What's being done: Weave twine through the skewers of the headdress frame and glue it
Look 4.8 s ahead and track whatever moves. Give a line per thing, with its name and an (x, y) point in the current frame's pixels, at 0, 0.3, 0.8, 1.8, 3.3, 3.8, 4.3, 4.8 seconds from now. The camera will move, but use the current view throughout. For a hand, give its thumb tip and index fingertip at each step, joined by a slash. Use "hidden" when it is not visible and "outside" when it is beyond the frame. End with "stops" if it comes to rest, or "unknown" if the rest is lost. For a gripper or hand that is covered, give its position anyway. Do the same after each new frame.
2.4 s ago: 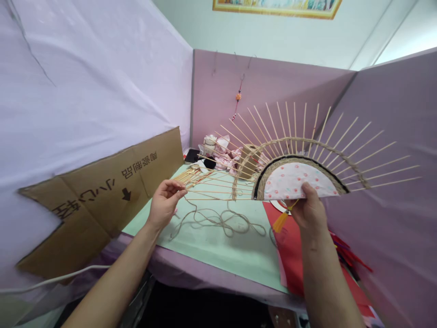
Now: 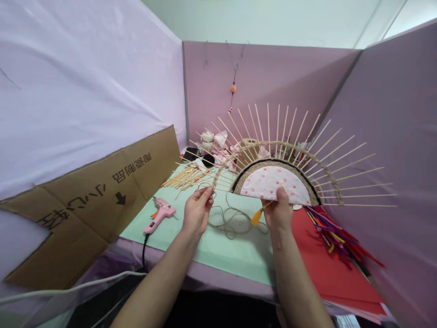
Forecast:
fan-shaped skewer headdress frame: (274, 165) (274, 165) (272, 166) (269, 168) (265, 168) (266, 169) (277, 165) (303, 159)
left hand: (213, 187)/(210, 189) (211, 189)/(207, 193) (207, 188)/(210, 191) (208, 194)/(201, 191) (204, 195)/(195, 193) (192, 202)/(192, 197) (204, 210)/(199, 198) (203, 204)/(203, 204)
right hand: (279, 186)/(283, 182) (275, 189)/(282, 183) (273, 188)/(280, 183) (270, 189)/(276, 184) (267, 189)/(272, 184) (270, 188)/(274, 185) (284, 183)/(285, 178) (307, 179)/(309, 175)

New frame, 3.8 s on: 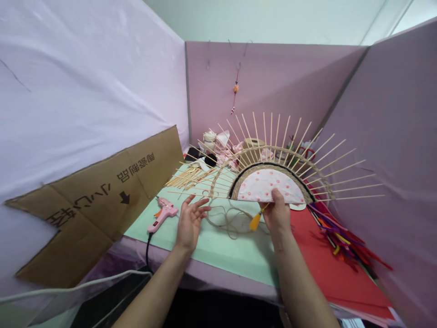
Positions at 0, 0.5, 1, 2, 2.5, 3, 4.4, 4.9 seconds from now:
fan-shaped skewer headdress frame: (270, 169) (280, 164) (308, 159) (305, 160) (301, 160) (271, 168) (265, 166) (264, 168)
loose jute twine strand: (229, 219) (226, 219) (224, 219) (217, 220) (218, 219) (233, 223) (226, 219) (225, 219)
left hand: (195, 202)/(195, 196) (207, 210)/(201, 198) (206, 203)/(205, 204) (195, 199)/(197, 203) (203, 196)/(204, 197) (243, 190)/(243, 191) (208, 175)/(205, 179) (199, 174)/(205, 176)
right hand: (273, 188)/(277, 185) (287, 183)/(288, 178) (311, 179)/(314, 174) (311, 181)/(315, 174) (308, 180)/(309, 175) (279, 186)/(280, 180) (268, 187)/(271, 183) (266, 188)/(270, 185)

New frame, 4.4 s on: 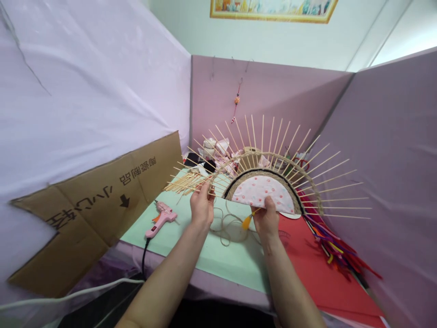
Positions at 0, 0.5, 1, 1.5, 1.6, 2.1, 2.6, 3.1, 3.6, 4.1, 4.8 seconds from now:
fan-shaped skewer headdress frame: (264, 175) (263, 176) (257, 173) (245, 164) (249, 165) (260, 168) (259, 175) (272, 181) (278, 183) (274, 185) (257, 181)
loose jute twine strand: (227, 225) (225, 226) (226, 226) (217, 220) (219, 220) (219, 218) (215, 219) (207, 215) (205, 217) (206, 216) (220, 225)
left hand: (209, 181)/(206, 185) (201, 180)/(207, 182) (204, 168)/(210, 165) (194, 149)/(198, 150) (197, 152)/(201, 152) (196, 173)/(207, 176) (201, 194)/(202, 189) (192, 187)/(190, 185) (188, 188)/(190, 185) (190, 184)/(189, 183) (233, 196)/(230, 196)
right hand: (266, 195)/(269, 191) (265, 195)/(268, 193) (257, 197)/(260, 191) (252, 202)/(255, 188) (255, 202)/(258, 190) (269, 200)/(269, 195) (271, 200)/(271, 194) (287, 202)/(285, 194) (292, 204)/(290, 196) (290, 204)/(289, 199) (271, 202)/(270, 196)

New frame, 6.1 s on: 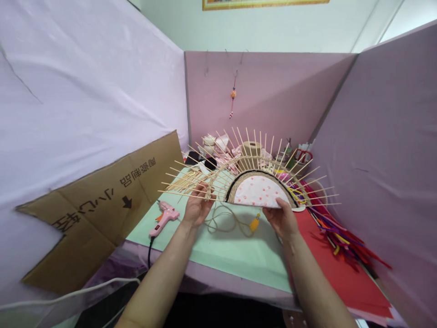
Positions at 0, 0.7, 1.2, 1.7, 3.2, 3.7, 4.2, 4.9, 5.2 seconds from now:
fan-shaped skewer headdress frame: (259, 176) (255, 179) (257, 179) (250, 182) (253, 211) (253, 213) (256, 212) (252, 211) (251, 210)
loose jute twine strand: (220, 219) (218, 221) (220, 221) (229, 222) (214, 211) (213, 212) (214, 210) (212, 228) (210, 224)
left hand: (207, 188)/(205, 187) (211, 182)/(208, 182) (217, 184)/(218, 185) (221, 194)/(217, 196) (233, 225)/(234, 228) (234, 229)/(235, 231) (232, 227)/(231, 225) (187, 221)/(187, 222) (189, 218)/(190, 218)
right hand: (273, 198)/(273, 191) (271, 201)/(270, 194) (274, 201)/(271, 193) (271, 198)/(270, 191) (242, 245)/(240, 248) (241, 246)/(239, 248) (245, 245)/(246, 250) (241, 242)/(242, 245) (241, 243)/(241, 246)

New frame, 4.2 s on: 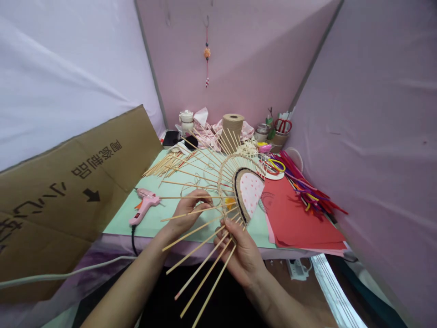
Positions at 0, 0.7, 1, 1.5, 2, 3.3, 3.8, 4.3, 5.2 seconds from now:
fan-shaped skewer headdress frame: (236, 187) (231, 186) (231, 185) (231, 185) (232, 185) (229, 187) stops
loose jute twine strand: (193, 190) (188, 209) (185, 206) (180, 207) (179, 207) (187, 199) stops
left hand: (213, 204)/(212, 203) (159, 207)/(161, 208) (161, 203)/(162, 204) (162, 197)/(158, 199) (161, 191)/(153, 189) (215, 179)/(212, 180) (207, 215)/(205, 214) (211, 212)/(207, 211) (208, 209)/(207, 205)
right hand: (226, 220)/(227, 223) (221, 217)/(223, 220) (221, 218)/(223, 221) (222, 219)/(222, 220) (224, 220)/(223, 222) (216, 219)/(213, 218) (213, 220)/(212, 217) (213, 221)/(213, 222) (213, 223)/(215, 223)

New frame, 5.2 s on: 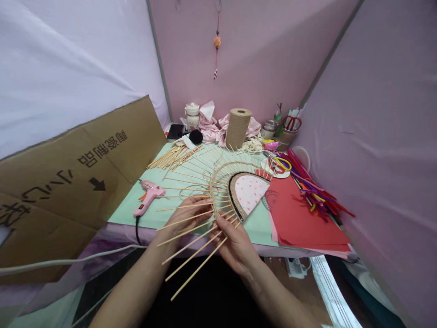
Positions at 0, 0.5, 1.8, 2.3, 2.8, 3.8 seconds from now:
fan-shaped skewer headdress frame: (233, 185) (231, 184) (230, 161) (238, 158) (241, 159) (244, 155)
loose jute twine strand: (193, 191) (193, 191) (196, 194) (198, 184) (192, 191) (192, 196)
pink hot glue gun: (150, 194) (150, 194) (150, 194) (150, 194) (150, 194) (137, 182)
left hand: (213, 203)/(211, 200) (213, 200)/(212, 197) (199, 173)/(196, 176) (203, 196)/(200, 180) (196, 207)/(198, 205) (137, 185)/(152, 185)
right hand: (218, 218)/(219, 218) (223, 214)/(216, 219) (238, 180)/(242, 175) (243, 177)/(246, 174) (245, 176)/(248, 174) (251, 171)/(249, 167)

